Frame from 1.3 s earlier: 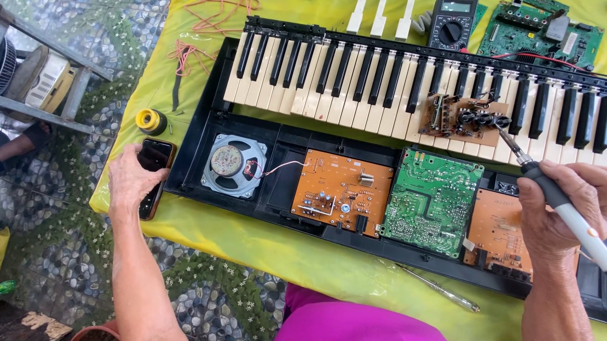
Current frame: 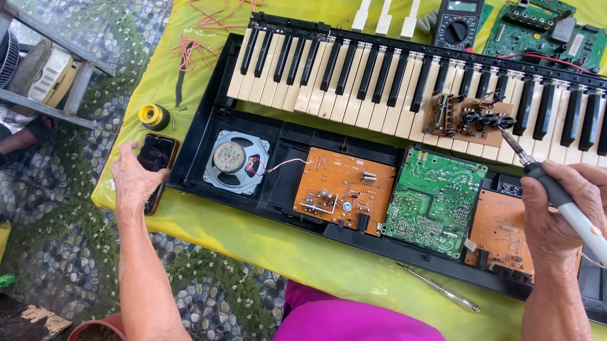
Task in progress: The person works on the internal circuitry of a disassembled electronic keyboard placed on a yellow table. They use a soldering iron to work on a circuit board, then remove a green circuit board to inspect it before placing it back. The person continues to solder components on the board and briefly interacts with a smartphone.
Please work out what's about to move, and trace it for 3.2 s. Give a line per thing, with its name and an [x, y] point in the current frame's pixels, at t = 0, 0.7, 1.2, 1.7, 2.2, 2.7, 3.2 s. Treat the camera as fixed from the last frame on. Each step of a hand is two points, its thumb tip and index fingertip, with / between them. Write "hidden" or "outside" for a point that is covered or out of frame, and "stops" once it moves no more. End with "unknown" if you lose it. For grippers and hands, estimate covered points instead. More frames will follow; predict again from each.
grey and white soldering iron: [558, 197] [556, 195] [552, 188] stops
left hand: [166, 172]/[135, 145] [171, 171]/[136, 149] [168, 173]/[126, 152] [176, 163]/[129, 150] [165, 174]/[133, 154] [166, 174]/[132, 148] [145, 146]/[110, 124]

